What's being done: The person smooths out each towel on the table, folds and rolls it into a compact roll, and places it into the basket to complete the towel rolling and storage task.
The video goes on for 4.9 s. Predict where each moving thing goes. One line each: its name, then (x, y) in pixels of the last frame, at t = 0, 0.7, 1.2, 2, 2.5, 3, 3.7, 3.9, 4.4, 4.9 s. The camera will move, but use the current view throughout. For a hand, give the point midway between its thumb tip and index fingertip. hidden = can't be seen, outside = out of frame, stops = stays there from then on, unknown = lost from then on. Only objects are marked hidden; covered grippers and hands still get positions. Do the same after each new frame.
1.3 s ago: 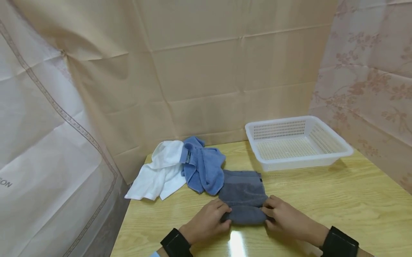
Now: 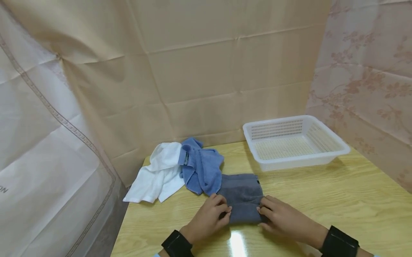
left hand: (232, 212) (232, 212) (231, 209) (229, 210) (229, 215) (227, 206) (227, 205) (227, 206) (228, 213) (226, 208)
right hand: (258, 218) (262, 212) (261, 211) (259, 212) (259, 212) (257, 203) (259, 202) (259, 204) (259, 210) (258, 205)

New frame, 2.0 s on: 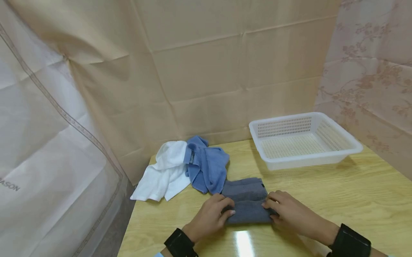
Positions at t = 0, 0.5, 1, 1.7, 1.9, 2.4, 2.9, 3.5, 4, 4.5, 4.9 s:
dark gray towel: (247, 203) (246, 202) (246, 201) (248, 205) (247, 204) (247, 205) (248, 207) (249, 208) (248, 208) (248, 207) (248, 212)
right hand: (266, 212) (266, 213) (264, 203) (266, 202) (265, 204) (266, 210) (265, 206) (265, 205) (265, 213) (265, 207) (264, 209)

